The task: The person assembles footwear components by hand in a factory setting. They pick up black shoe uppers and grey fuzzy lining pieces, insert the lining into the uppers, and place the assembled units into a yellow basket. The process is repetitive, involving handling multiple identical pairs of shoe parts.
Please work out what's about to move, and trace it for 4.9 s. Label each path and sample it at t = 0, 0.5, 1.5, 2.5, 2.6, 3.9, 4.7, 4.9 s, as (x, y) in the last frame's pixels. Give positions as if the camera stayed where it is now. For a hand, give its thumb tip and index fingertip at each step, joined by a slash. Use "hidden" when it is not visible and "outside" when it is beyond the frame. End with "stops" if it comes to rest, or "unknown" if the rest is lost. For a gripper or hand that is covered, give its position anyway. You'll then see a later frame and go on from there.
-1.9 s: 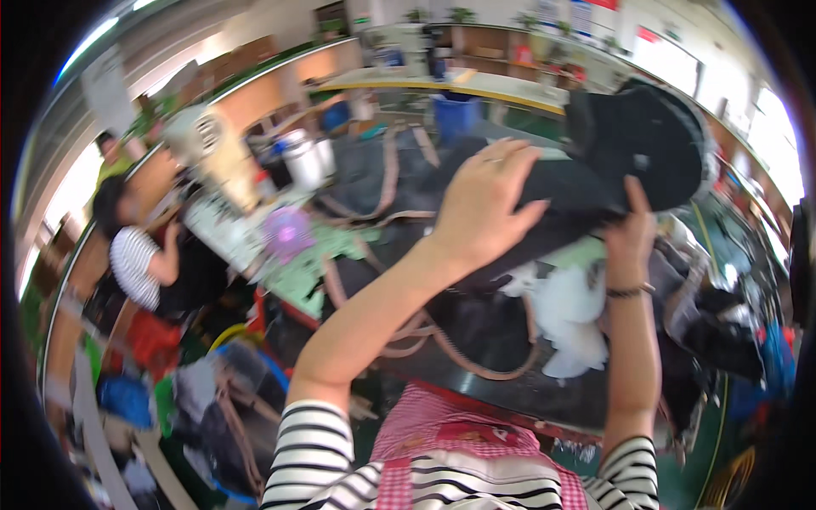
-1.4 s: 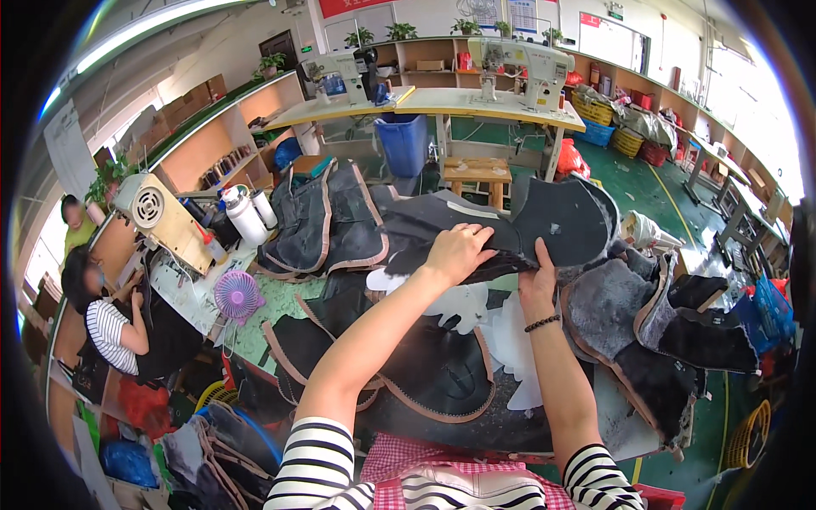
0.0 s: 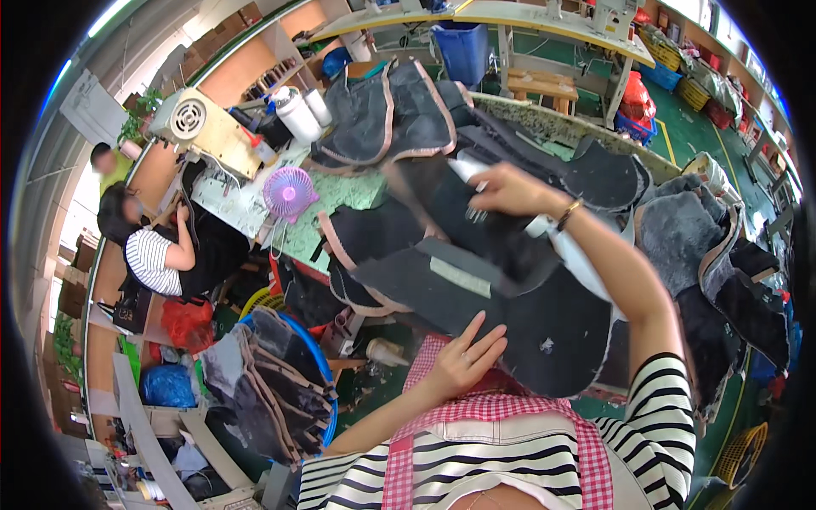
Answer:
grey and black fuzzy lining piece: (491, 306) (548, 272) (451, 326) (450, 325) (450, 327) (501, 349) (540, 279) (532, 308)
black shoe upper with tan trim: (478, 229) (532, 333) (517, 313) (513, 310) (514, 309) (488, 382) (533, 369) (526, 353)
left hand: (491, 352)/(504, 337) (413, 253)/(475, 279) (462, 275)/(443, 277) (455, 273)/(442, 259) (455, 279)/(442, 265) (410, 370)/(421, 361) (466, 373)/(467, 352) (467, 347)/(461, 330)
right hand: (476, 203)/(473, 189) (606, 325)/(595, 302) (525, 287)/(543, 288) (519, 291)/(535, 287) (523, 292)/(535, 287) (555, 367)/(543, 358) (556, 345)/(556, 320) (553, 335)/(556, 315)

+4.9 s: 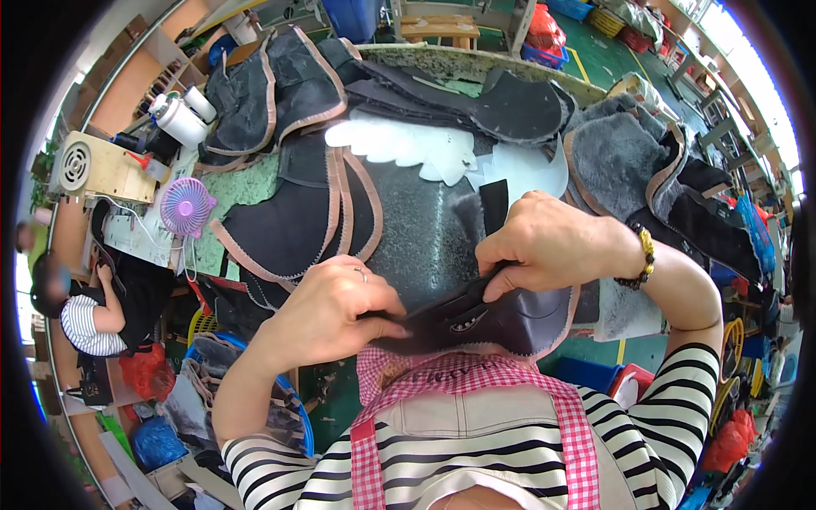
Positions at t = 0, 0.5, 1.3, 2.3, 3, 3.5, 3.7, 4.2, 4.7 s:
grey and black fuzzy lining piece: (465, 274) (447, 207) (469, 179) (479, 190) (483, 242) (521, 102) (469, 108) (458, 63) (470, 169)
black shoe upper with tan trim: (472, 321) (461, 289) (455, 287) (472, 303) (455, 333) (403, 122) (364, 131) (337, 137) (478, 219)
left hand: (402, 336)/(390, 318) (424, 260)/(414, 238) (433, 244)/(434, 217) (446, 278)/(458, 235) (459, 294)/(431, 269) (318, 181)/(245, 120) (353, 191)/(270, 121) (380, 239)/(359, 160) (408, 211)/(409, 168)
right hand: (498, 299)/(497, 274) (469, 241)/(435, 182) (503, 198)/(498, 168) (504, 187)/(514, 154) (510, 260)/(490, 232) (513, 195)/(535, 170) (473, 195)/(469, 172) (442, 162)/(407, 130) (560, 190)/(565, 137)

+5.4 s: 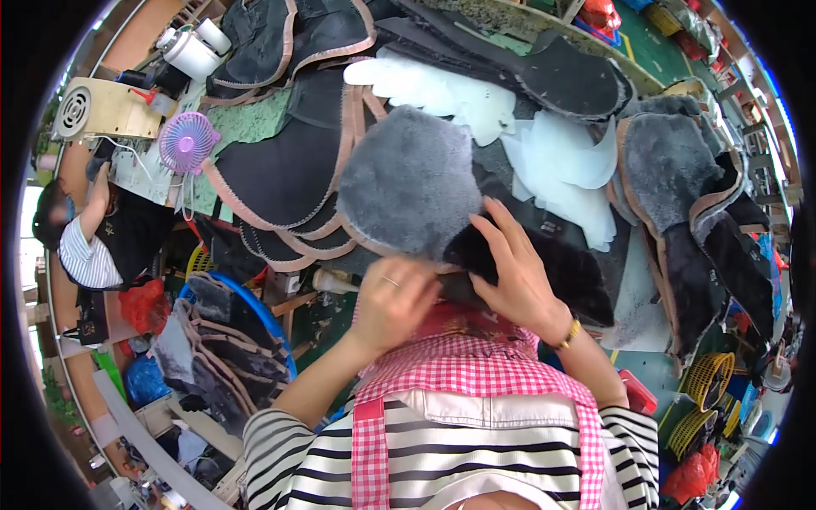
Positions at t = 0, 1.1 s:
left hand: (436, 292)/(437, 277) (380, 206)/(348, 179)
right hand: (484, 274)/(480, 218) (487, 282)/(442, 252)

